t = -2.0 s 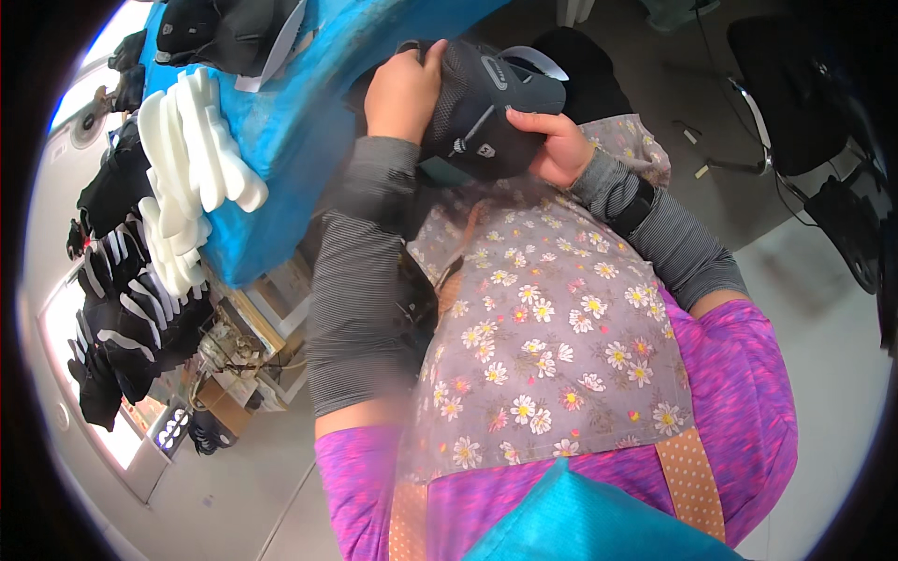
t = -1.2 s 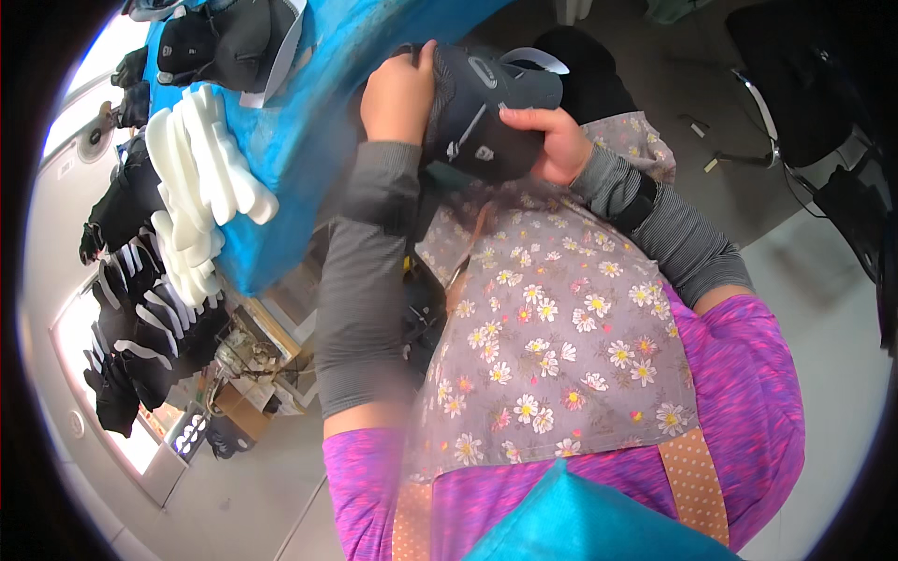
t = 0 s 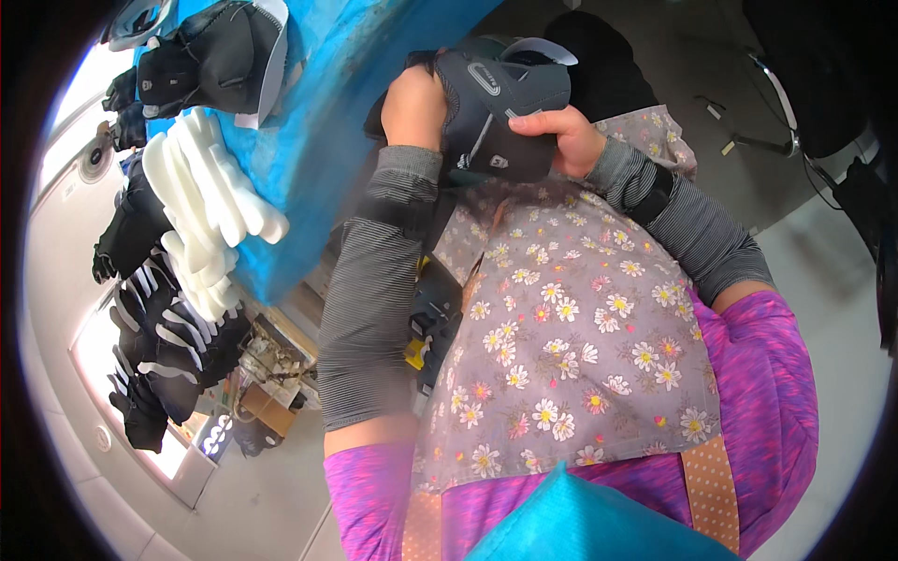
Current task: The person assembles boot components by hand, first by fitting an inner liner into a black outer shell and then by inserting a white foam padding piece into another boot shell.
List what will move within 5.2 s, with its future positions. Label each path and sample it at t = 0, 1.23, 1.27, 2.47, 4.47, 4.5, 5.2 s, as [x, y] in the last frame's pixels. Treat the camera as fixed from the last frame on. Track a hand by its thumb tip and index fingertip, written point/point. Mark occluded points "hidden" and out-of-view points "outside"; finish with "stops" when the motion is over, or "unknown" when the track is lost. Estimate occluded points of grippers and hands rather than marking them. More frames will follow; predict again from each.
black boot shell with mesh liner: [484, 112] [495, 115] [495, 114] [454, 118] [469, 116] stops
left hand: [441, 57]/[430, 80] [438, 69]/[441, 85] [436, 70]/[439, 86] [408, 133]/[399, 126] [424, 46]/[408, 72] [426, 46]/[410, 71] [414, 45]/[404, 75]

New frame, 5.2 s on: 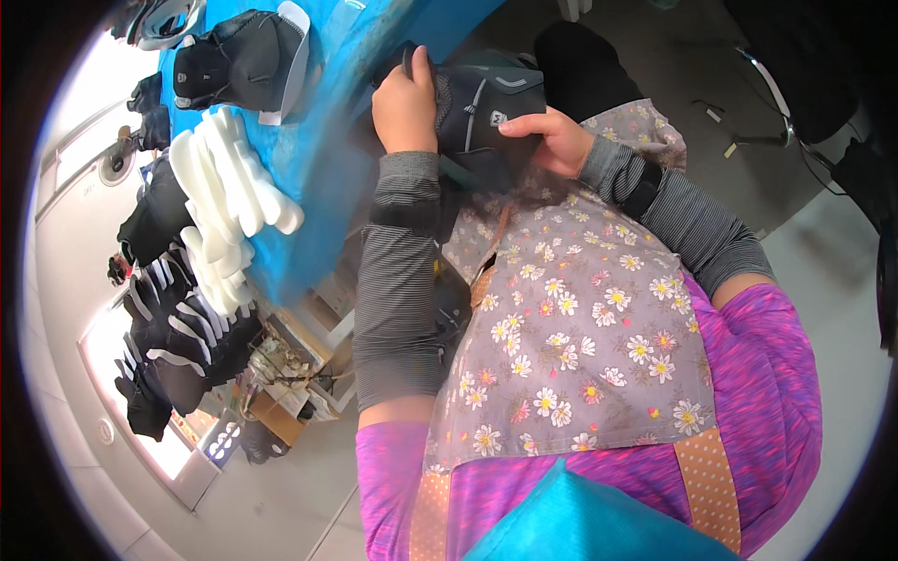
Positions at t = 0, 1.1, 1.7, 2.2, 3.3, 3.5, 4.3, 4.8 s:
black boot shell with mesh liner: [474, 115] [477, 123] [472, 118] [455, 120] [480, 110] [484, 117] [492, 122] [497, 123]
left hand: [423, 49]/[415, 79] [418, 56]/[417, 87] [399, 64]/[419, 90] [385, 95]/[387, 100] [409, 44]/[401, 62] [435, 49]/[422, 56] [432, 63]/[415, 98] [441, 63]/[431, 91]
right hand: [505, 127]/[483, 115] [505, 129]/[484, 118] [522, 101]/[487, 106] [503, 124]/[487, 119] [551, 95]/[508, 92] [535, 98]/[506, 100] [533, 89]/[505, 99] [537, 91]/[501, 103]

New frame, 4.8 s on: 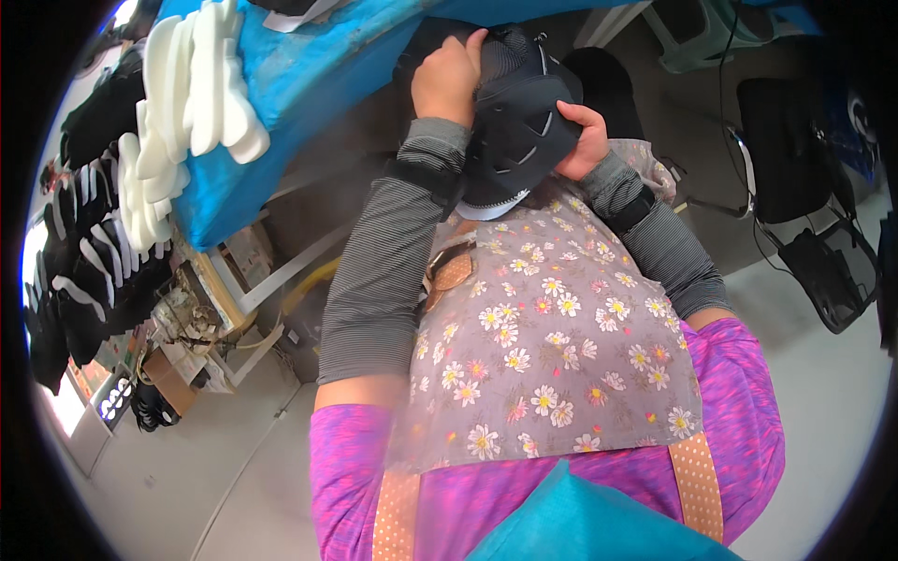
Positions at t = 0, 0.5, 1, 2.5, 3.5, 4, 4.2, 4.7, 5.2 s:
black boot shell with mesh liner: [512, 115] [516, 111] [514, 114] [506, 118] [509, 113] [510, 109] [513, 110] [504, 105] [488, 107]
left hand: [485, 37]/[455, 60] [486, 29]/[447, 58] [470, 61]/[455, 51] [485, 26]/[451, 49] [481, 27]/[448, 57] [470, 33]/[448, 59] [479, 32]/[454, 58] [467, 44]/[441, 58] [388, 65]/[408, 53]
right hand: [566, 101]/[526, 98] [560, 101]/[526, 99] [555, 101]/[518, 101] [561, 92]/[524, 90] [558, 91]/[522, 91] [552, 96]/[519, 96] [555, 99]/[520, 97] [546, 90]/[514, 88] [594, 76]/[522, 72]

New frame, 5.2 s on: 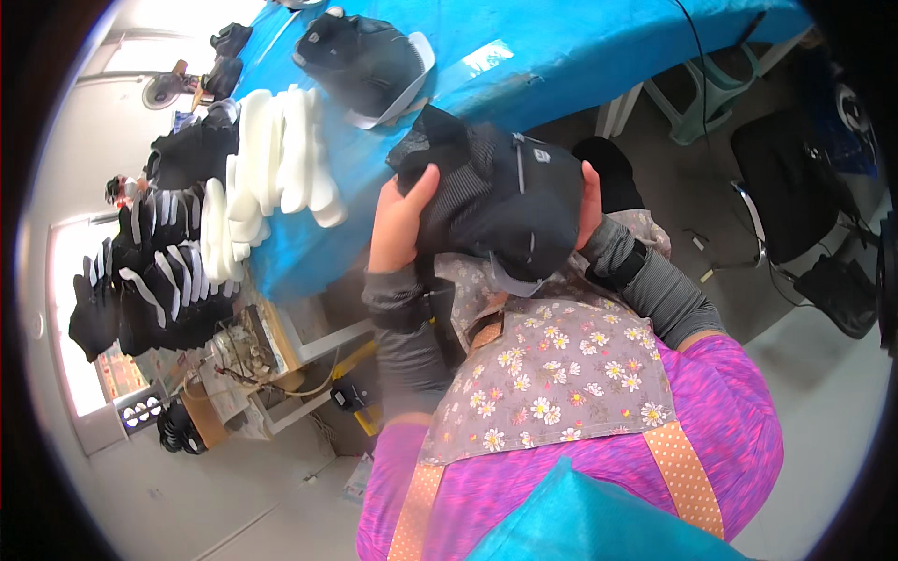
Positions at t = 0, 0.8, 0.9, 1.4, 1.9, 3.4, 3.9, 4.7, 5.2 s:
black boot shell with mesh liner: [502, 196] [478, 291] [483, 287] [529, 271] [556, 259] [555, 274] [560, 270] [563, 260] [555, 275]
left hand: [430, 167]/[444, 158] [438, 249]/[423, 223] [440, 236]/[425, 215] [484, 204]/[465, 198] [502, 202]/[492, 200] [514, 207]/[498, 211] [510, 203]/[496, 209] [497, 206]/[489, 218] [499, 213]/[459, 212]

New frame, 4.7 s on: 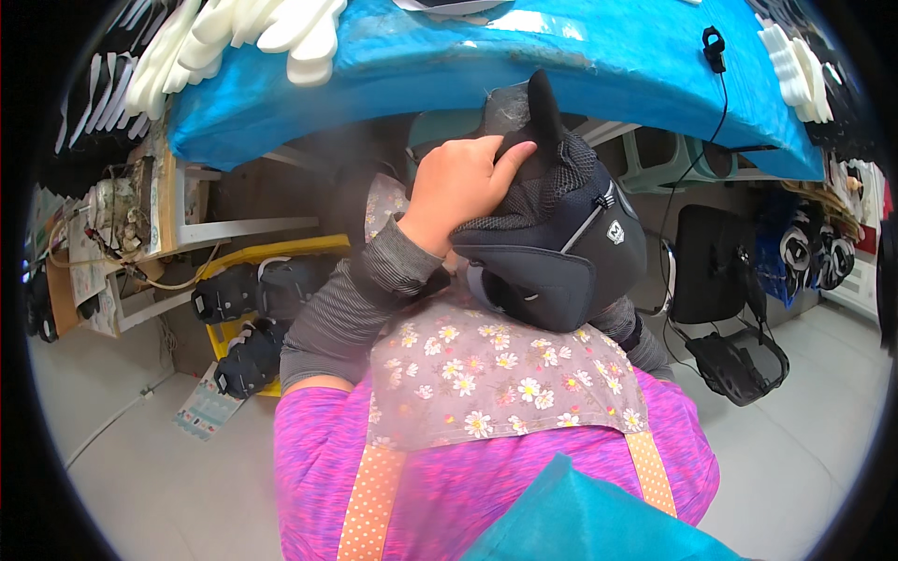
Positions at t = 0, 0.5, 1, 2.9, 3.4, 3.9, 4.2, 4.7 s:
black boot shell with mesh liner: [558, 231] [557, 241] [561, 222] [552, 202] [551, 208] [534, 209] [537, 211] [544, 216]
left hand: [527, 150]/[498, 158] [531, 158]/[486, 135] [548, 266]/[534, 194] [505, 149]/[499, 135] [513, 148]/[494, 145] [510, 140]/[494, 136] [508, 147]/[493, 141] [518, 162]/[504, 162]

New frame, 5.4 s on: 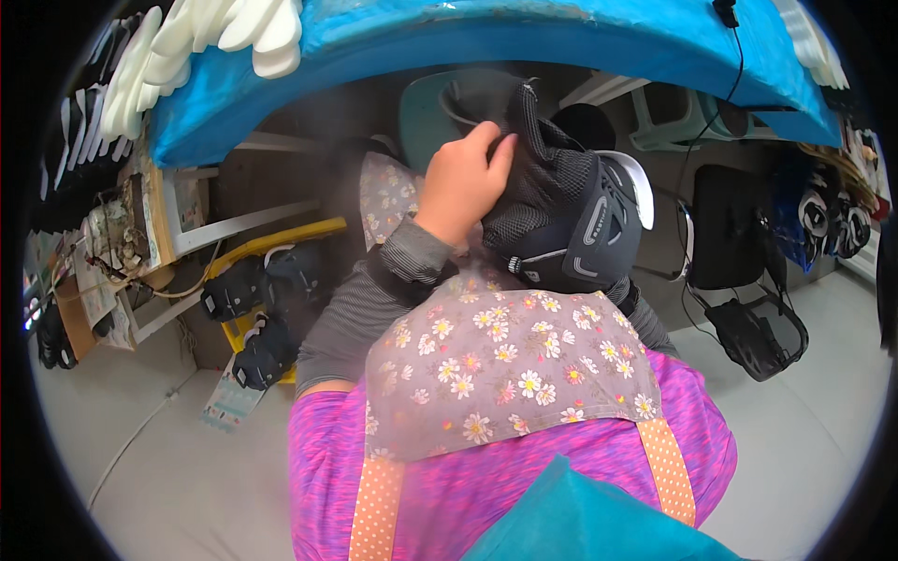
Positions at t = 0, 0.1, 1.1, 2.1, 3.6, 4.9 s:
black boot shell with mesh liner: [564, 199] [565, 201] [586, 213] [571, 214] [548, 191] [550, 175]
left hand: [514, 140]/[496, 142] [517, 145]/[499, 144] [551, 257]/[549, 208] [547, 283]/[560, 222] [393, 203]/[447, 148] [438, 208]/[488, 164]

